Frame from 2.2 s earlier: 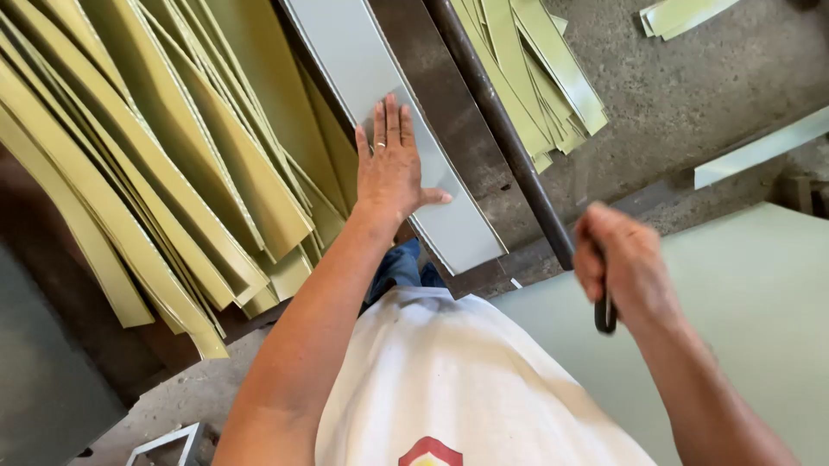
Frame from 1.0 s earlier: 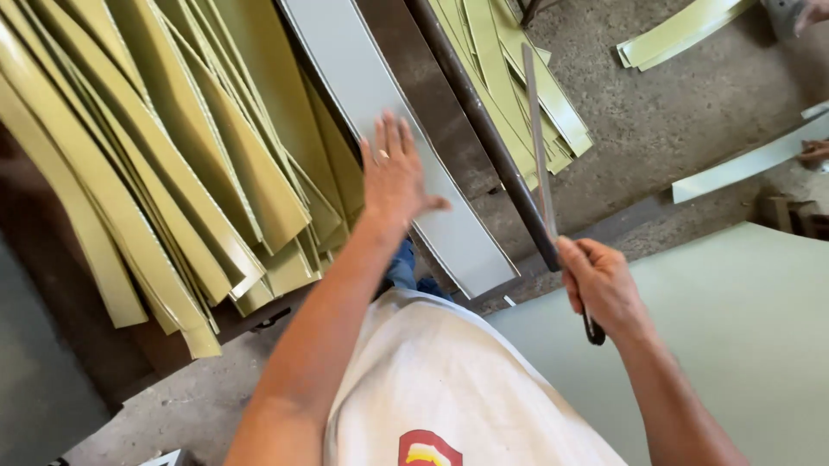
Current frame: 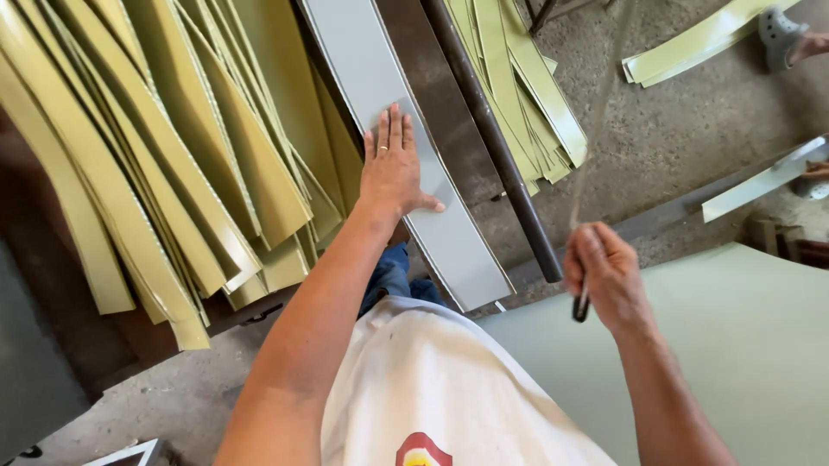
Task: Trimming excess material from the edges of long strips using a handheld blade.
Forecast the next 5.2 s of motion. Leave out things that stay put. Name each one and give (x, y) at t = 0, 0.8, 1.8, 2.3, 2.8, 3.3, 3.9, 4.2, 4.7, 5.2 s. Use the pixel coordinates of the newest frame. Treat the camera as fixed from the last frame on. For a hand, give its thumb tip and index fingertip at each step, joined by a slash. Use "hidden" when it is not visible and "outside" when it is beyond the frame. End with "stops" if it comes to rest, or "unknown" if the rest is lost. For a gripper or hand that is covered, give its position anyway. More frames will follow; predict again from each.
long curved grey metal strip: (373, 80) (372, 86) (371, 104) (379, 122) (383, 120) (420, 204) (422, 211) (428, 213) (431, 225) (433, 212)
flat steel blade with black handle: (586, 168) (597, 143) (534, 244) (565, 245) (568, 254) (521, 283) (547, 259) (514, 250) (522, 203) (509, 226)
left hand: (440, 214)/(403, 115) (440, 219)/(403, 117) (443, 251)/(399, 151) (439, 249)/(403, 149) (438, 250)/(404, 148) (438, 249)/(402, 146) (437, 249)/(401, 149) (440, 249)/(404, 151) (425, 205)/(386, 103) (431, 194)/(385, 94)
right hand: (585, 231)/(574, 249) (575, 209)/(563, 243) (507, 316)/(533, 329) (547, 307)/(560, 334) (547, 291)/(544, 330) (517, 315)/(518, 348) (551, 276)/(546, 319) (520, 285)/(527, 319) (531, 282)/(533, 292) (519, 263)/(527, 295)

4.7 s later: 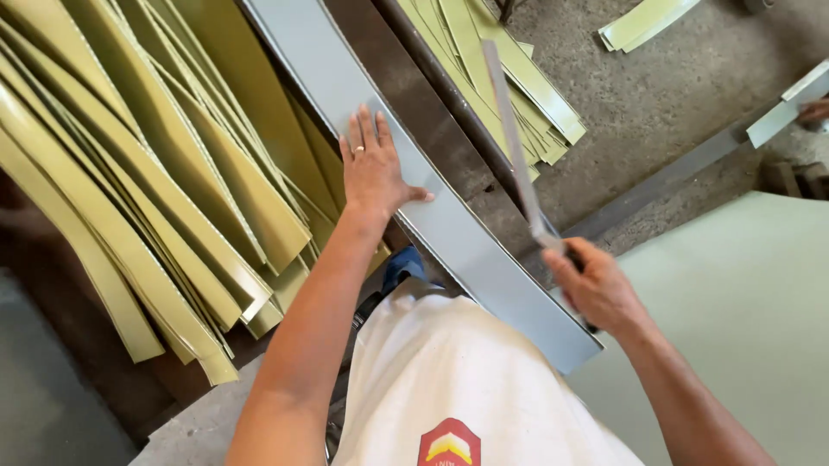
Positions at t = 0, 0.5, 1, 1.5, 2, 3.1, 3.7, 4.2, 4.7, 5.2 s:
long curved grey metal strip: (440, 220) (439, 207) (444, 211) (461, 236) (467, 262) (467, 264) (467, 251) (452, 238) (464, 249) (461, 246)
flat steel blade with black handle: (523, 181) (516, 205) (521, 184) (527, 182) (563, 247) (552, 255) (534, 211) (478, 228) (556, 195) (556, 130)
left hand: (431, 202)/(374, 113) (434, 190)/(371, 104) (434, 193)/(372, 108) (455, 227)/(397, 148) (448, 235)/(390, 143) (452, 238)/(391, 147) (430, 203)/(373, 110) (426, 202)/(365, 109) (431, 207)/(368, 114) (432, 207)/(372, 112)
right hand: (548, 255)/(552, 264) (533, 239)/(547, 268) (539, 199)/(543, 236) (515, 256)/(544, 270) (553, 319)/(578, 334) (549, 281)/(547, 302) (552, 268)/(560, 301) (513, 276)/(533, 302) (569, 209)/(569, 248) (556, 206)/(556, 240)

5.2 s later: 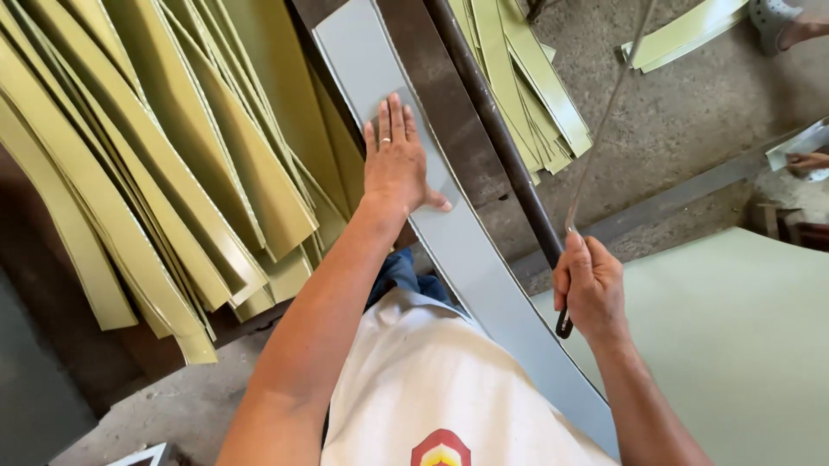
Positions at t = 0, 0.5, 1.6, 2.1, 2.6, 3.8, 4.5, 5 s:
long curved grey metal strip: (469, 259) (454, 259) (445, 229) (439, 227) (445, 230) (453, 232) (459, 235) (457, 240)
flat steel blade with black handle: (591, 162) (460, 214) (458, 177) (470, 166) (555, 58) (459, 127) (430, 113) (519, 80)
left hand: (446, 214)/(401, 106) (447, 212)/(400, 105) (406, 157)/(355, 41) (404, 158)/(357, 45) (405, 162)/(358, 49) (410, 152)/(371, 39) stops
right hand: (576, 238)/(568, 271) (501, 265)/(500, 282) (499, 216)/(515, 240) (497, 210)/(512, 235) (521, 167)/(520, 199) (473, 185)/(479, 216) (459, 170)/(475, 198) (499, 164)/(498, 199)

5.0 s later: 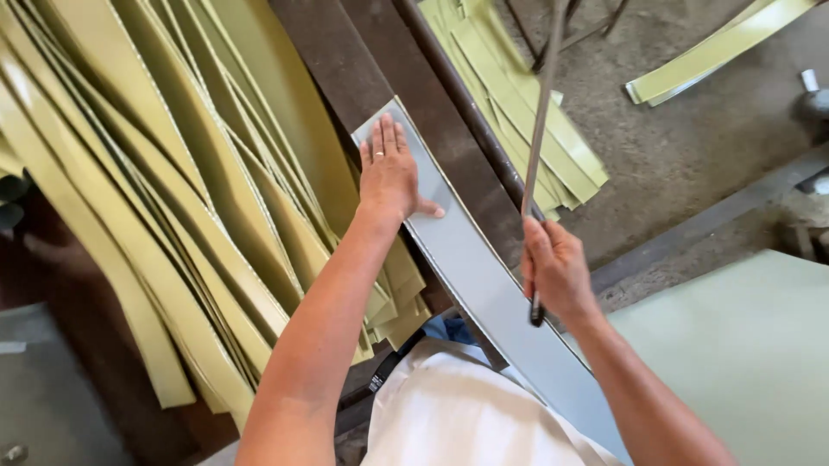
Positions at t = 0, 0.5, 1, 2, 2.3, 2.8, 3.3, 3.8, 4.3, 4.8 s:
long curved grey metal strip: (490, 295) (499, 299) (475, 266) (391, 170) (399, 166) (390, 160) (391, 159) (394, 161) stops
flat steel blade with black handle: (536, 149) (564, 280) (507, 160) (519, 220) (503, 240) (545, 223) (500, 219) (497, 259) (550, 238) (506, 252)
left hand: (437, 220)/(392, 123) (436, 208)/(388, 116) (481, 306)/(483, 294) (426, 225)/(420, 241) (428, 217)/(419, 235) (438, 211)/(408, 230) (433, 214)/(413, 233) (434, 217)/(414, 229) (426, 217)/(412, 230) (431, 220)/(417, 236)
right hand: (526, 227)/(527, 258) (556, 344)/(581, 341) (494, 232)/(511, 244) (539, 321)/(557, 338) (548, 333)/(569, 347) (565, 320)/(570, 338) (537, 313)/(553, 323) (536, 332)/(557, 338) (557, 348)/(580, 358) (536, 325)/(557, 337)

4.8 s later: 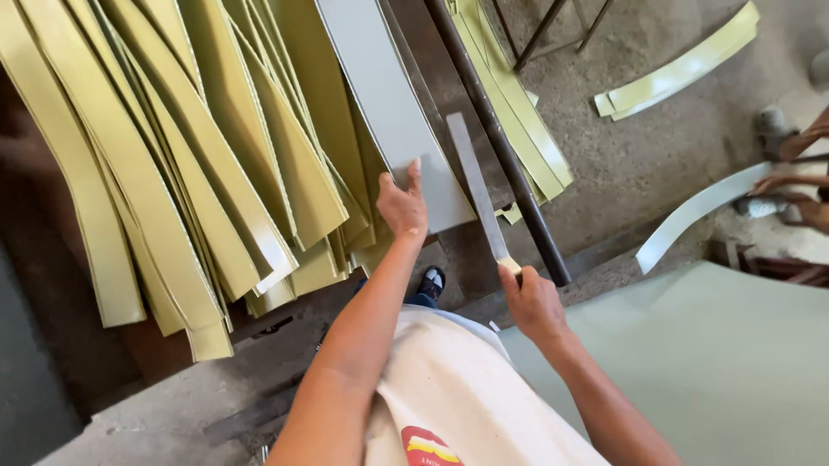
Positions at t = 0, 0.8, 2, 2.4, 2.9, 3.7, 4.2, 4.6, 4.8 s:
long curved grey metal strip: (389, 104) (389, 100) (398, 113) (390, 112) (399, 114) (427, 160) (431, 165) (437, 187) (439, 192)
flat steel blade with black handle: (482, 201) (484, 110) (482, 151) (441, 137) (479, 104) (530, 96) (456, 141) (452, 109) (487, 67)
left hand: (417, 161)/(398, 181) (435, 185)/(392, 131) (434, 192)/(380, 139) (438, 194)/(394, 131) (441, 193)/(396, 130) (434, 189)/(387, 119) (438, 190)/(395, 119) (424, 163)/(375, 88) (419, 151)/(378, 71)
right hand: (502, 272)/(520, 286) (488, 193)/(502, 210) (498, 228)/(511, 249) (469, 202)/(489, 215) (491, 191)/(510, 210) (501, 189)/(504, 201) (480, 207)/(500, 220) (474, 189)/(484, 213) (487, 155)/(491, 178)

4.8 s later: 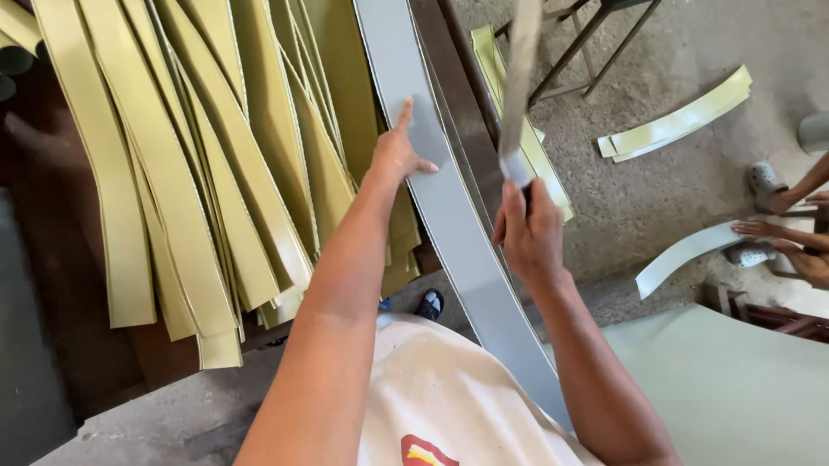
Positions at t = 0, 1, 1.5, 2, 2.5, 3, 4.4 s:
long curved grey metal strip: (448, 214) (460, 224) (469, 240) (462, 239) (465, 235) (459, 235) (519, 305)
flat steel blade with black handle: (516, 104) (481, 163) (512, 87) (501, 76) (481, 22) (446, 89) (596, 149)
left hand: (433, 173)/(401, 94) (447, 197)/(416, 120) (439, 173)/(402, 97) (440, 176)/(410, 101) (441, 175)/(408, 100) (439, 175)/(409, 100) (422, 337)/(396, 355)
right hand: (508, 184)/(508, 206) (491, 223)/(508, 236) (514, 190)/(520, 206) (490, 160)/(502, 185) (468, 102)/(482, 128) (456, 148)/(477, 165) (619, 237)/(636, 235)

